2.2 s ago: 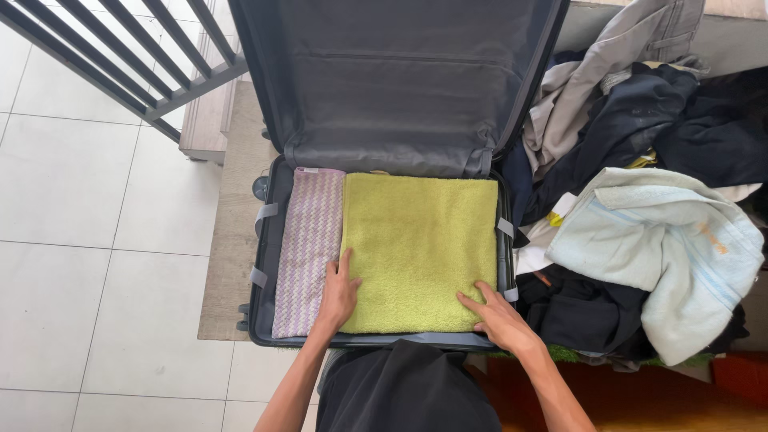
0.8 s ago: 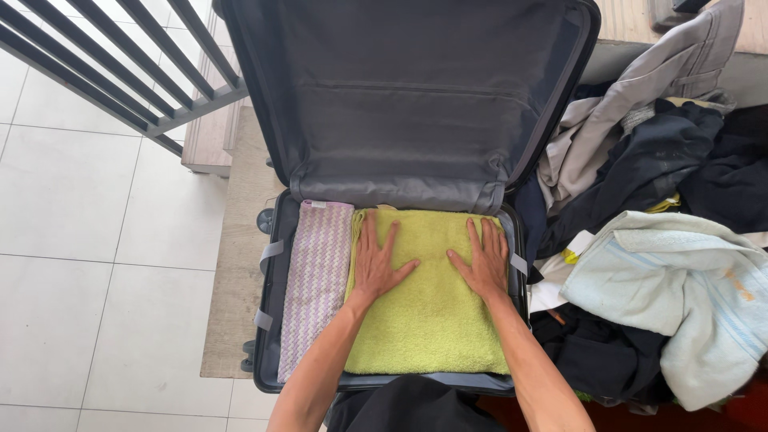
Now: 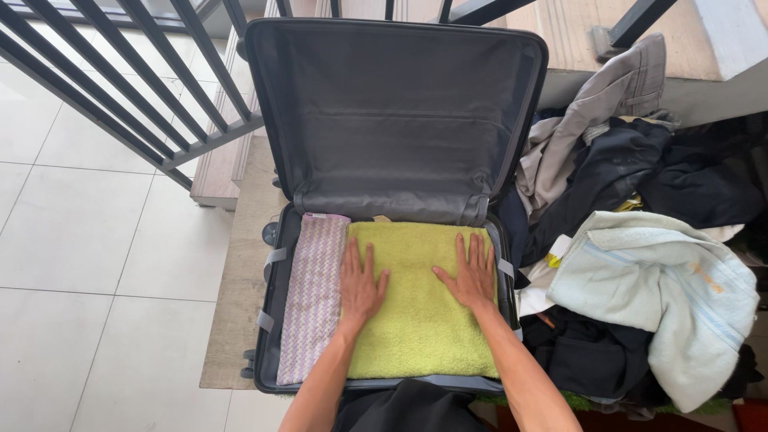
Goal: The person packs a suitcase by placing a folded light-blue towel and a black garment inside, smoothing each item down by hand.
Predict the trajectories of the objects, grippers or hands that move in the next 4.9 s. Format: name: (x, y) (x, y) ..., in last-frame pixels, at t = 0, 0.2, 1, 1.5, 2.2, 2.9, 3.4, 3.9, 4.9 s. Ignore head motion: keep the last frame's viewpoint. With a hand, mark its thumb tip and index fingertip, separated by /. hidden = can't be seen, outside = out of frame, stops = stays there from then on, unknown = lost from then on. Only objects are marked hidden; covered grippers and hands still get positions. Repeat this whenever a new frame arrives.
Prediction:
left hand: (386, 269)/(364, 242) (372, 258)/(354, 237) (374, 261)/(366, 236) (383, 255)/(368, 230) (370, 244)/(361, 227) (393, 251)/(381, 225) (368, 236)/(364, 213) (346, 275)/(352, 251) (334, 341)/(340, 309)
right hand: (434, 268)/(462, 233) (436, 272)/(458, 239) (435, 273)/(456, 241) (436, 272)/(456, 240) (437, 267)/(455, 238) (436, 268)/(455, 238) (438, 267)/(456, 238) (438, 269)/(457, 241) (345, 378)/(343, 319)

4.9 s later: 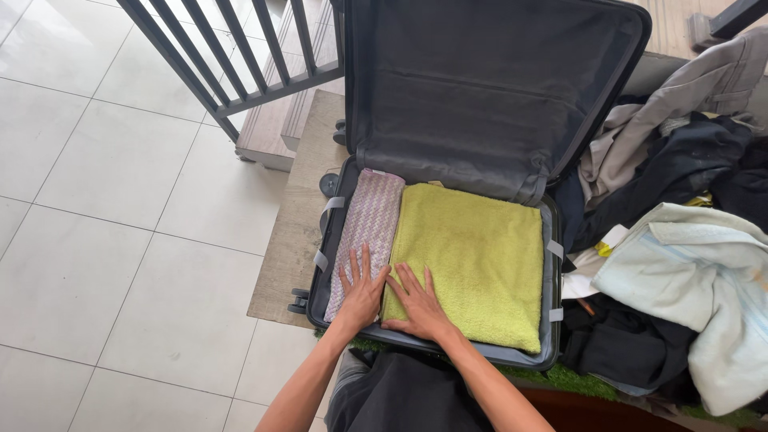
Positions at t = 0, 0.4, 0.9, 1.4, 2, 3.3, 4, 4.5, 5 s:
left hand: (373, 294)/(384, 265) (372, 287)/(368, 254) (367, 296)/(368, 259) (370, 304)/(375, 269) (393, 281)/(381, 256) (449, 326)/(470, 296) (449, 336)/(473, 309) (461, 236)/(446, 200) (465, 240)/(446, 205)
right hand: (381, 329)/(386, 274) (380, 327)/(391, 267) (380, 223)/(387, 211) (378, 197)/(382, 203) (404, 211)/(417, 195) (486, 340)/(492, 284) (494, 270)/(511, 243) (490, 238)/(517, 210) (490, 239)/(517, 212)

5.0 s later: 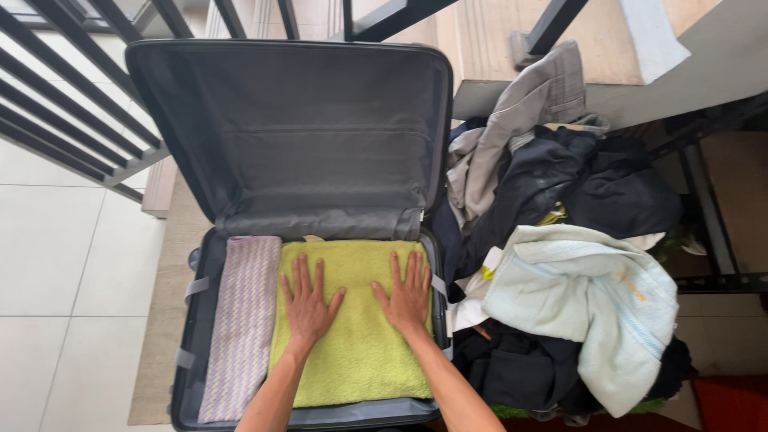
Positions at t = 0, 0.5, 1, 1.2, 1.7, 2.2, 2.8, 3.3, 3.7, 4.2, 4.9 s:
light-blue towel: (588, 298) (588, 298) (588, 298) (588, 298) (588, 298) (598, 285) (599, 282) (611, 319) (580, 327) (539, 366) (527, 376)
left hand: (346, 291)/(320, 258) (346, 309)/(323, 281) (345, 332)/(329, 302) (343, 336)/(328, 307) (341, 334)/(334, 315) (380, 336)/(378, 324) (440, 330)/(442, 318) (539, 356)/(545, 330) (492, 377)/(489, 347) (427, 401)/(416, 386) (404, 421)/(402, 415)
right hand: (374, 283)/(397, 250) (379, 289)/(397, 259) (378, 321)/(393, 285) (379, 330)/(393, 292) (381, 339)/(394, 303) (550, 265)/(555, 255) (583, 250)/(598, 240) (553, 349)/(573, 347) (516, 387)/(525, 381) (455, 406)/(462, 397) outside/(450, 401)

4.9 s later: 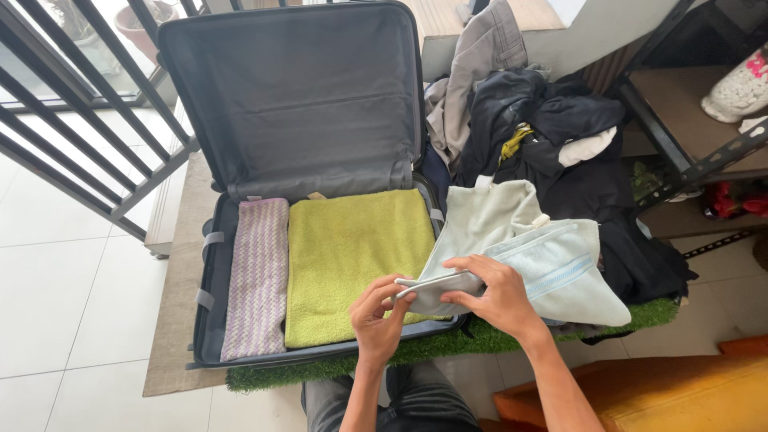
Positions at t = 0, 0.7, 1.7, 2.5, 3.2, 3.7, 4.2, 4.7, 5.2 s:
light-blue towel: (514, 254) (485, 274) (472, 288) (463, 293) (495, 303) outside (362, 380) (326, 358) (334, 280)
left hand: (412, 294)/(409, 286) (351, 320)/(347, 313) (334, 306)/(328, 296) (330, 314)/(325, 303) (371, 341)/(369, 332) outside (189, 376)/(176, 368) (125, 359)/(107, 355) (179, 216)/(172, 206)
right hand: (442, 297)/(448, 265) (477, 293)/(487, 266) (553, 283)/(563, 274) (562, 283)/(560, 274) (640, 280)/(663, 264) (565, 259)/(575, 252) (540, 268)/(544, 260) (500, 274)/(501, 244) (467, 168)/(468, 163)

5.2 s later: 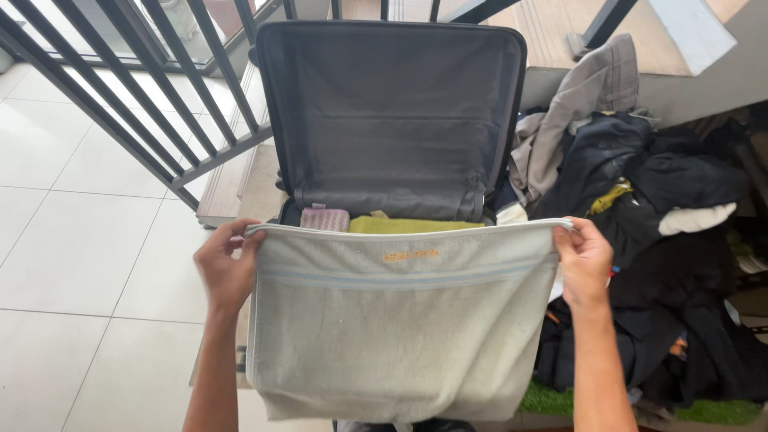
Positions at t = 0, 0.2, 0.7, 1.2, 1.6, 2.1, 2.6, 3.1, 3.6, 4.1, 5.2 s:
light-blue towel: (402, 324) (397, 293) (398, 268) (391, 287) (389, 300) (393, 300) (400, 291) (400, 270) (397, 274) (393, 300) (398, 321)
left hand: (262, 230)/(257, 219) (277, 196)/(271, 190) (308, 180)/(304, 179) (347, 232)/(339, 216) (378, 283)/(374, 265) (339, 253)/(338, 233) (316, 188)/(303, 183) (309, 153)/(305, 152) (305, 184)/(303, 179) (283, 281)/(282, 274) (266, 366)/(266, 359)
right hand: (556, 227)/(557, 221) (528, 198)/(532, 195) (500, 191)/(503, 193) (498, 196)/(501, 198) (500, 195)/(503, 198) (499, 192)/(502, 194) (499, 192)/(500, 195) (522, 166)/(519, 169) (526, 197)/(523, 194) (534, 295)/(530, 285) (521, 386)/(524, 359)

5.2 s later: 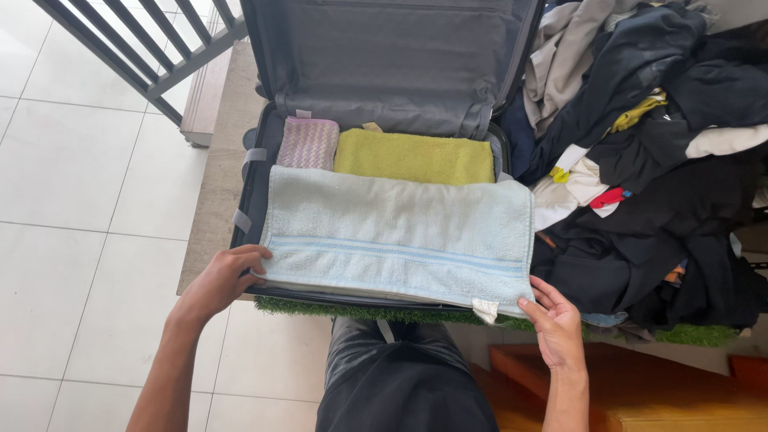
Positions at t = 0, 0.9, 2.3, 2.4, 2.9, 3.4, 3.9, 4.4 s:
light-blue towel: (398, 238) (396, 243) (402, 239) (403, 239) (397, 241) (394, 241) (362, 237) (349, 225)
left hand: (261, 279)/(260, 273) (453, 286)/(442, 247) (459, 287)/(448, 247) (467, 284)/(459, 245) (531, 280)/(525, 246) (462, 219)/(439, 186) (435, 205)/(438, 198) (341, 199)/(346, 187)
right hand: (523, 303)/(528, 278) (522, 285)/(519, 268) (539, 191)/(535, 178) (541, 191)/(536, 178) (528, 251)/(529, 231) (519, 248)/(519, 217) (411, 233)/(427, 193) (337, 274)/(346, 218)

